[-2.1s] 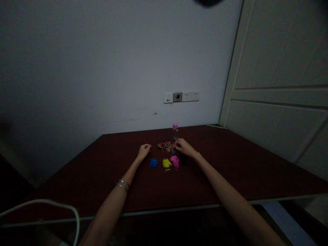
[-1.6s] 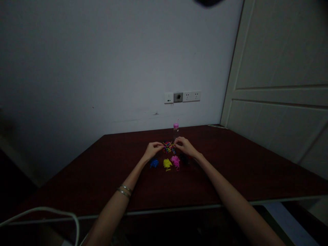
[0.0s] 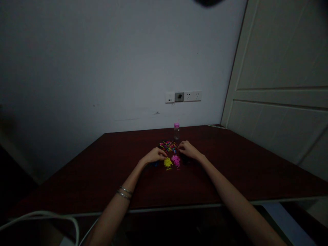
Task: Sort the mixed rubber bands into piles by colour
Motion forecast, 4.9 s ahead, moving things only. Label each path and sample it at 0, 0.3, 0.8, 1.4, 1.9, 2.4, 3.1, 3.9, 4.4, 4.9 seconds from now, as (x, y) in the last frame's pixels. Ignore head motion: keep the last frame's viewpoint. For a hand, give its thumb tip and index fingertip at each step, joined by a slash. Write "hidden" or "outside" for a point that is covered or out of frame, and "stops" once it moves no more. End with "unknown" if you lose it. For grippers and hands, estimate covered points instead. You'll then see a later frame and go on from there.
blue rubber band: hidden hidden hidden hidden (177, 146) (173, 144) (159, 149) (155, 154) hidden hidden
left hand: (166, 159)/(168, 158) (164, 150)/(164, 152) (162, 147)/(162, 150) (162, 148)/(162, 150) (162, 148)/(162, 151) (171, 145)/(171, 147) (158, 149)/(158, 150) (155, 152)/(155, 153) (153, 142)/(153, 145) (153, 143)/(154, 146)
right hand: (179, 150)/(178, 150) (178, 150)/(175, 150) (178, 151)/(175, 152) (178, 150)/(177, 152) (179, 147)/(178, 149) (176, 143)/(174, 143) (183, 140)/(181, 138) (181, 143)/(181, 144) (176, 153)/(177, 153) (176, 152)/(178, 153)

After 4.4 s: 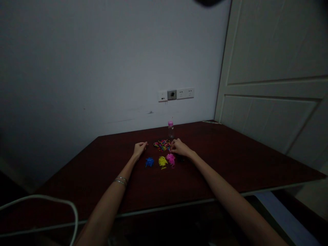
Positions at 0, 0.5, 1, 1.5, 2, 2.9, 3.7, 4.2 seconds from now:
pink rubber band: hidden (170, 150) (171, 150) (173, 157) hidden hidden hidden hidden
left hand: (147, 142)/(148, 145) (148, 143)/(149, 146) (147, 143)/(149, 147) (148, 143)/(149, 147) (148, 143)/(149, 147) (154, 148)/(154, 147) (154, 146)/(155, 147) (156, 144)/(157, 145)
right hand: (171, 152)/(172, 152) (171, 150)/(172, 152) (172, 149)/(172, 150) (174, 162)/(175, 163) (176, 154)/(177, 154) (187, 145)/(186, 146) (187, 145)/(186, 146) (180, 144)/(177, 144)

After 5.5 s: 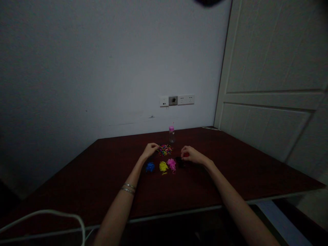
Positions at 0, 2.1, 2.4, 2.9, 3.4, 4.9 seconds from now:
red rubber band: hidden hidden (158, 150) (167, 148) (174, 153) (186, 154)
left hand: (159, 147)/(159, 148) (158, 154)/(159, 154) (156, 150)/(156, 150) (165, 149)/(166, 149) (172, 153)/(174, 153) (156, 155)/(157, 154)
right hand: (183, 159)/(182, 159) (183, 154)/(182, 155) (183, 154)/(182, 155) (179, 151)/(177, 150) (176, 154)/(175, 154) (188, 153)/(187, 153)

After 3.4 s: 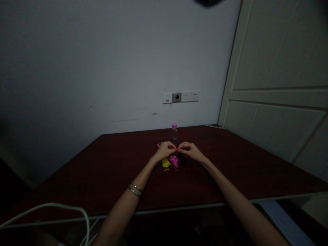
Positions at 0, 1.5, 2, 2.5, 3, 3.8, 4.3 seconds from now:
red rubber band: (177, 150) (188, 151) hidden hidden hidden hidden hidden
red rubber band: hidden hidden hidden (160, 146) (158, 145) (177, 151) (183, 150)
left hand: (175, 150)/(177, 150) (159, 151)/(159, 150) (161, 151)/(162, 151) (158, 145)/(159, 145) (157, 145)/(157, 145) (175, 150)/(176, 151) (166, 146)/(166, 147)
right hand: (179, 151)/(178, 151) (191, 150)/(190, 150) (190, 150)/(189, 151) (190, 150)/(189, 151) (190, 151)/(188, 151) (179, 151)/(179, 152) (184, 152)/(184, 154)

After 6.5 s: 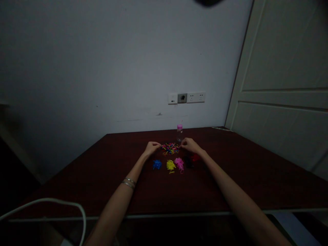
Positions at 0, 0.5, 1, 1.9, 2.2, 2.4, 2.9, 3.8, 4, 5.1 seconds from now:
black rubber band: (180, 145) (180, 143) (179, 144) (172, 145) (171, 146) (171, 146) hidden hidden hidden hidden
left hand: (161, 146)/(162, 146) (162, 145)/(163, 145) (163, 146)/(163, 146) (170, 147)/(170, 147) (169, 146)/(170, 147) (168, 146)/(169, 147) (165, 148)/(165, 148) (163, 147)/(163, 148) (163, 150)/(163, 150) (162, 154)/(163, 155)
right hand: (182, 146)/(182, 147) (182, 142)/(182, 143) (181, 143)/(181, 145) (175, 144)/(174, 146) (174, 146)/(174, 147) (175, 146)/(174, 148) (173, 153)/(172, 154) (173, 155)/(173, 156) (179, 146)/(178, 148) (189, 145)/(188, 147)

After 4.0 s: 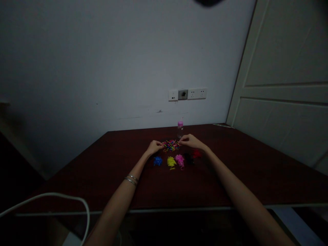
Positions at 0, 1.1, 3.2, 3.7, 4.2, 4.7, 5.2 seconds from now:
black rubber band: hidden hidden (167, 149) (167, 149) (182, 149) (187, 153) hidden
right hand: (180, 143)/(179, 145) (190, 142)/(189, 144) (169, 150)/(169, 150) (170, 150)/(169, 151) (184, 148)/(184, 149) (188, 153)/(189, 154) (188, 145)/(188, 147)

